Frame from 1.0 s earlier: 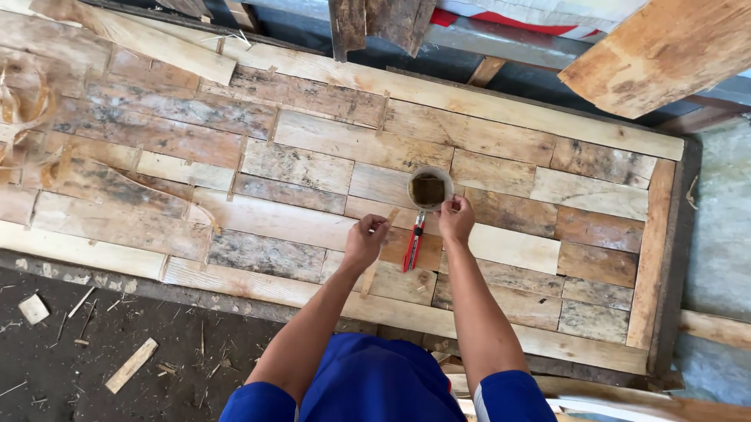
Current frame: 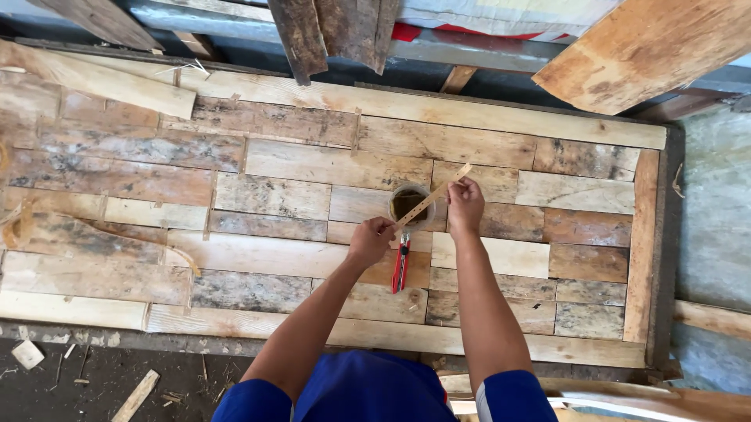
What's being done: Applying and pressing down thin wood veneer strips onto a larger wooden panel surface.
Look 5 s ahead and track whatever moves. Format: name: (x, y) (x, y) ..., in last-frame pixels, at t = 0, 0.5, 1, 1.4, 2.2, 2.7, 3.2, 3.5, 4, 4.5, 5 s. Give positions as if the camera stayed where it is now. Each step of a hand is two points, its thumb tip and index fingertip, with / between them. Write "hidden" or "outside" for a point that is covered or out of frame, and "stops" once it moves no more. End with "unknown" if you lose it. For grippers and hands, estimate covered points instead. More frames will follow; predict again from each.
thin tan strip of veneer tape: (431, 199) (428, 191) (422, 194) (394, 223) (386, 234) (384, 238) (379, 236) (361, 233) (347, 231) (335, 223) (336, 222)
left hand: (396, 226)/(395, 229) (410, 204)/(400, 203) (400, 215)/(394, 207) (366, 250)/(367, 238) (351, 267)/(353, 266) (354, 271)/(355, 272) (346, 275)/(347, 280) (335, 281)/(337, 286) (331, 275)/(333, 280) (329, 261)/(333, 269) (330, 262)/(333, 269)
right hand: (451, 182)/(454, 178) (407, 202)/(430, 204) (408, 201)/(429, 203) (414, 198)/(433, 203) (435, 190)/(441, 195) (417, 203)/(422, 204) (409, 199)/(413, 200) (383, 196)/(387, 197) (362, 183)/(368, 184) (341, 173)/(346, 172) (342, 172)/(347, 173)

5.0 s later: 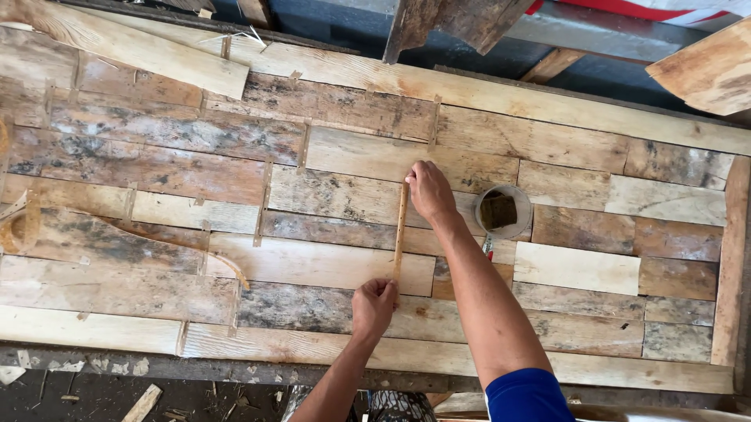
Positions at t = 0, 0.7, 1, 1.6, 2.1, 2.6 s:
left hand: (394, 281)/(395, 289) (387, 274)/(379, 292) (385, 228)/(384, 210) (384, 223)/(382, 192) stops
right hand: (409, 176)/(414, 178) (410, 177)/(421, 168) (415, 182)/(427, 178) (405, 179)/(423, 188) (403, 183)/(423, 188) (401, 192)/(425, 191)

